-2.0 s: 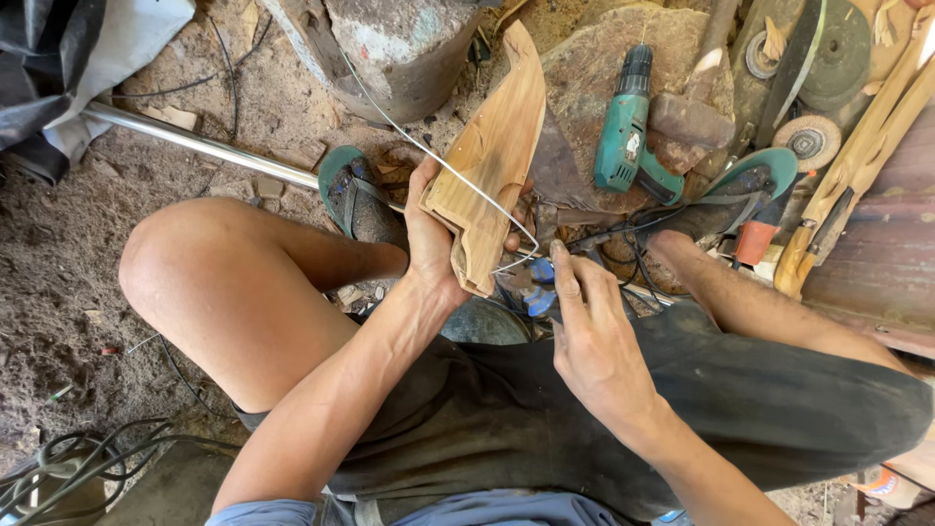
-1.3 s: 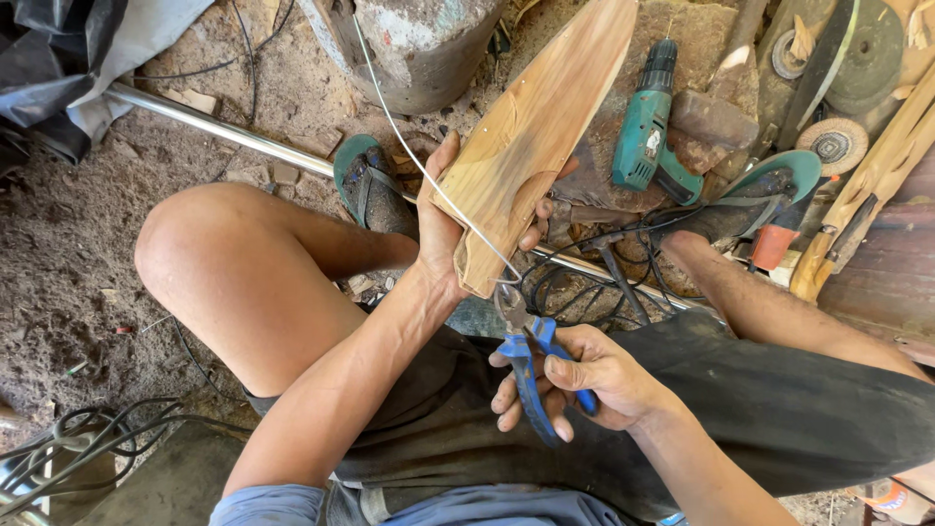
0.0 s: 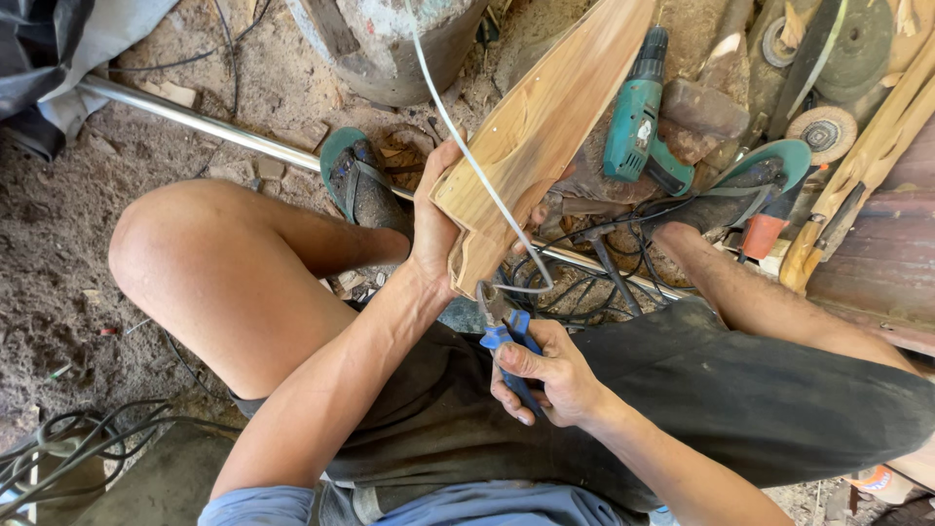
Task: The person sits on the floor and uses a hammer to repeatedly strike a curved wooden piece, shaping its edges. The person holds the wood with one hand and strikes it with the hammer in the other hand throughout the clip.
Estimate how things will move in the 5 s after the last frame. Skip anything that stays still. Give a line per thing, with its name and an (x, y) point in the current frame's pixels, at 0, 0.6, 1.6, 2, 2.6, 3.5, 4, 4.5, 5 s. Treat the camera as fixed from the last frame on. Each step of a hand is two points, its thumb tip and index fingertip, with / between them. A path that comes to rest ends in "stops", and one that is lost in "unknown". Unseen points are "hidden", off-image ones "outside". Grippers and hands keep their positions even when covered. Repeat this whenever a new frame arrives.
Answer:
curved wooden sheath: (538, 139) (500, 166) (766, 204) (743, 143) (663, 90) (667, 82) (683, 123) (696, 130) (661, 113)
blue-handled pliers: (510, 343) (538, 281) (516, 298) (508, 304) stops
length of silver wire: (467, 158) (482, 81) hidden hidden hidden hidden hidden hidden hidden
teal electric drill: (636, 124) (636, 124) (681, 229) (779, 317) (707, 307) (752, 320) stops
small metal hammer: (611, 266) (611, 266) (611, 266) (611, 266) (611, 266) (611, 266) (611, 266) (611, 266) (592, 256)
left hand: (449, 136)/(547, 135) (485, 184)/(495, 164) (765, 251)/(734, 215) (687, 207)/(672, 161) (633, 153)/(622, 88) (688, 62)/(665, 36) (707, 104)/(677, 80) (693, 134)/(667, 111) (657, 113)/(631, 105)
right hand: (513, 344)/(509, 363) (548, 290)/(562, 261) (620, 176)/(656, 176) (746, 320)/(757, 298) (734, 296)/(717, 330) (742, 198)/(746, 189) (774, 325)/(770, 307) (785, 311)/(787, 298) (576, 278)/(584, 273)

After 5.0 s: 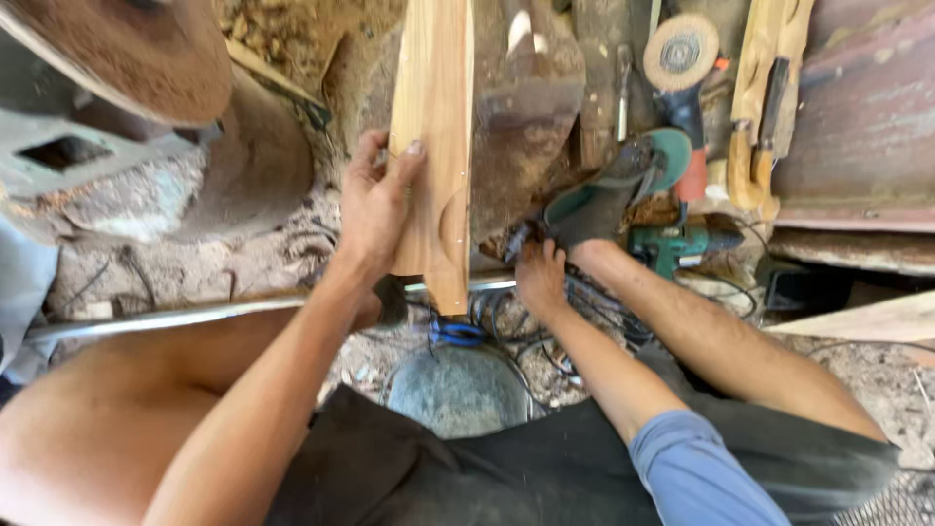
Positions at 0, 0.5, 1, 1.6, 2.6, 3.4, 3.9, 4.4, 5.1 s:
curved wooden sheath: (435, 139) (422, 85) (339, 222) (406, 217) (415, 214) (418, 201) (416, 212) (417, 217) (453, 169)
small metal hammer: (526, 243) (599, 181) (500, 147) (524, 258) (455, 235) (457, 232) (452, 243) (454, 247) (514, 255)
sledgehammer with wooden handle: (526, 99) (526, 99) (483, 122) (355, 374) stops
left hand: (421, 151)/(410, 142) (422, 94)/(397, 77) (342, 275)/(327, 250) (402, 257)/(383, 228) (420, 222)/(394, 202) (426, 209)/(397, 189) (427, 215)/(396, 195) (422, 216)/(394, 199) (412, 232)/(400, 204)
right hand: (524, 268)/(530, 259) (582, 192)/(591, 186) (489, 158)/(495, 133) (507, 232)/(514, 247) (463, 242)/(479, 226) (462, 236)/(482, 235) (458, 246)/(479, 247) (456, 245)/(478, 245) (542, 211)/(511, 233)

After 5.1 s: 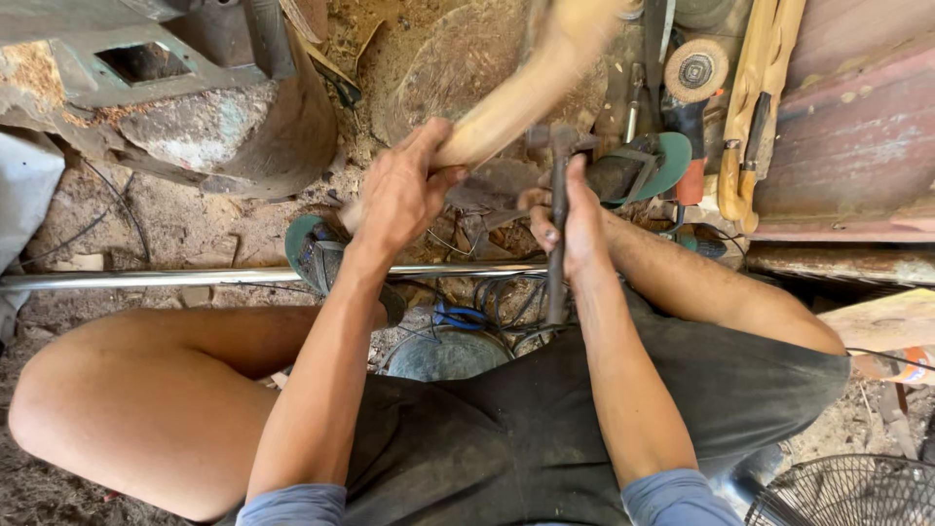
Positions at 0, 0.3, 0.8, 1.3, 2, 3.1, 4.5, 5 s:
curved wooden sheath: (504, 114) (463, 176) (441, 133) (445, 130) (449, 130) (449, 137) stops
small metal hammer: (558, 190) (535, 194) (523, 184) (506, 163) (514, 165) (499, 182) (495, 184) (512, 175)
left hand: (458, 171)/(450, 144) (440, 171)/(457, 151) (455, 150)/(432, 133) (461, 149)/(436, 133) (462, 152)/(434, 134) (462, 153)/(440, 140) (457, 155)/(432, 143) (457, 158)/(423, 145)
right hand: (578, 162)/(544, 184) (502, 217)/(515, 191) (503, 196)/(513, 194) (495, 179)/(511, 185) (502, 182)/(517, 190) (488, 197)/(502, 199) (488, 194)/(503, 196) (497, 185)/(503, 197)

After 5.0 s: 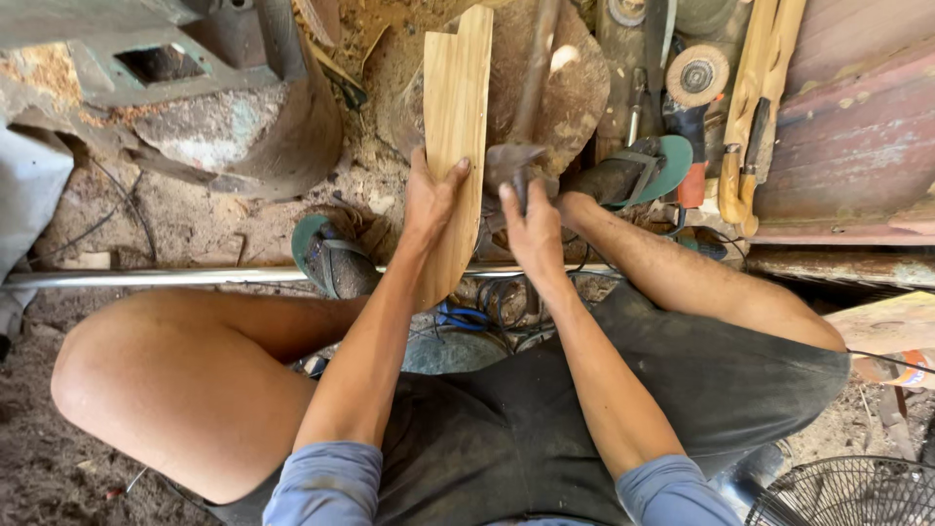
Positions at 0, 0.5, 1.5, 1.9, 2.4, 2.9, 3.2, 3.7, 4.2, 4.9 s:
curved wooden sheath: (456, 146) (455, 161) (489, 220) (500, 213) (465, 151) (460, 162) (461, 163) (462, 164) (454, 168) (459, 198)
small metal hammer: (519, 181) (546, 195) (527, 148) (571, 121) (550, 188) (517, 180) (505, 179) (509, 181) (502, 187) (526, 179)
left hand: (465, 164)/(432, 152) (436, 156)/(479, 177) (487, 182)/(511, 205) (489, 197)/(542, 204) (473, 157)/(461, 142) (465, 158)/(447, 146) (467, 162)/(448, 147) (465, 169)/(452, 161) (458, 157)/(443, 159) (473, 170)/(443, 151)
right hand: (504, 190)/(510, 203) (553, 178)/(537, 200) (506, 191)/(521, 142) (539, 159)/(550, 134) (528, 182)/(535, 189) (508, 186)/(519, 193) (497, 189)/(510, 192) (503, 199)/(509, 199) (493, 197)/(508, 202) (516, 179)/(520, 189)

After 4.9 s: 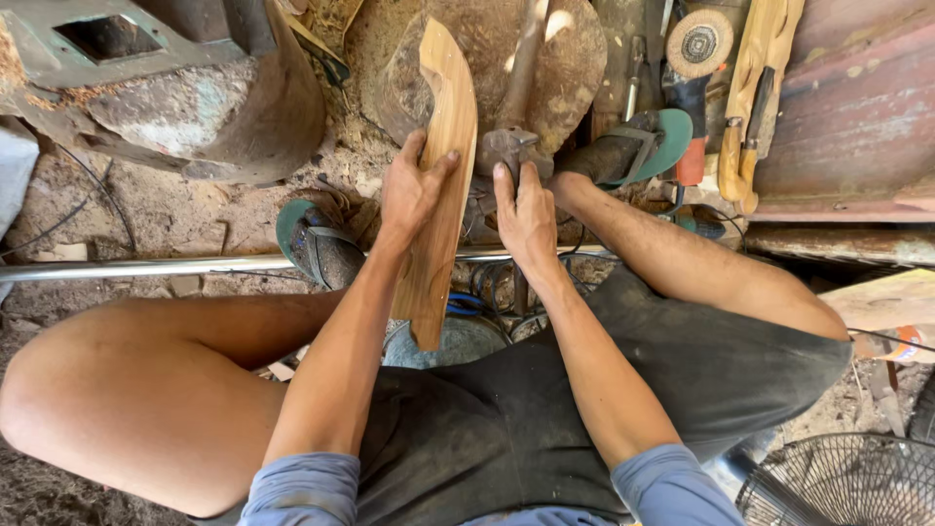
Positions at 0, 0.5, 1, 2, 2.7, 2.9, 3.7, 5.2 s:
curved wooden sheath: (443, 190) (441, 195) (439, 195) (477, 133) (440, 98) (449, 96) stops
small metal hammer: (513, 169) (503, 163) (494, 162) (543, 195) (534, 176) (520, 169) (504, 157) (500, 160)
left hand: (456, 161)/(426, 140) (458, 164)/(429, 140) (456, 163)/(427, 141) (462, 175)/(457, 157) (447, 172)/(434, 150) stops
right hand: (502, 171)/(507, 181) (492, 168)/(501, 168) (488, 173)/(497, 181) (577, 147)/(525, 179) (509, 176)/(517, 170) (512, 165)/(522, 163) (496, 175)/(505, 162) (490, 178)/(506, 161)

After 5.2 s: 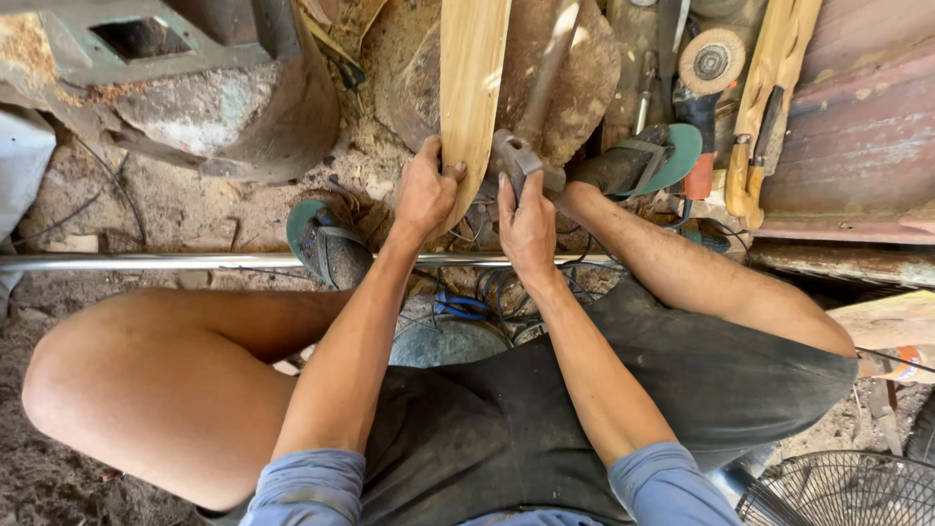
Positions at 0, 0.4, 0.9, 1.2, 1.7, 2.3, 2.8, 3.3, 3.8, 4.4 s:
curved wooden sheath: (470, 95) (471, 96) (470, 96) (470, 91) (453, 94) (514, 116) (534, 121) (514, 132) (503, 141) (475, 110)
small metal hammer: (514, 164) (505, 173) (503, 168) (509, 169) (538, 174) (568, 176) (588, 161) (581, 156) (573, 159) (530, 175)
left hand: (459, 167)/(445, 147) (461, 164)/(447, 145) (460, 167)/(447, 147) (459, 164)/(446, 140) (469, 170)/(451, 170) (454, 162)/(503, 204) (459, 156)/(504, 172) (489, 209)/(496, 189) (495, 191)/(496, 173) (445, 153)/(446, 140)
right hand: (504, 181)/(520, 165) (497, 181)/(513, 182) (496, 182)/(510, 182) (498, 178)/(513, 178) (516, 176)/(519, 182) (537, 168)/(549, 147) (540, 161)/(567, 138) (535, 165)/(563, 154) (537, 165)/(554, 161) (517, 177)/(521, 184)

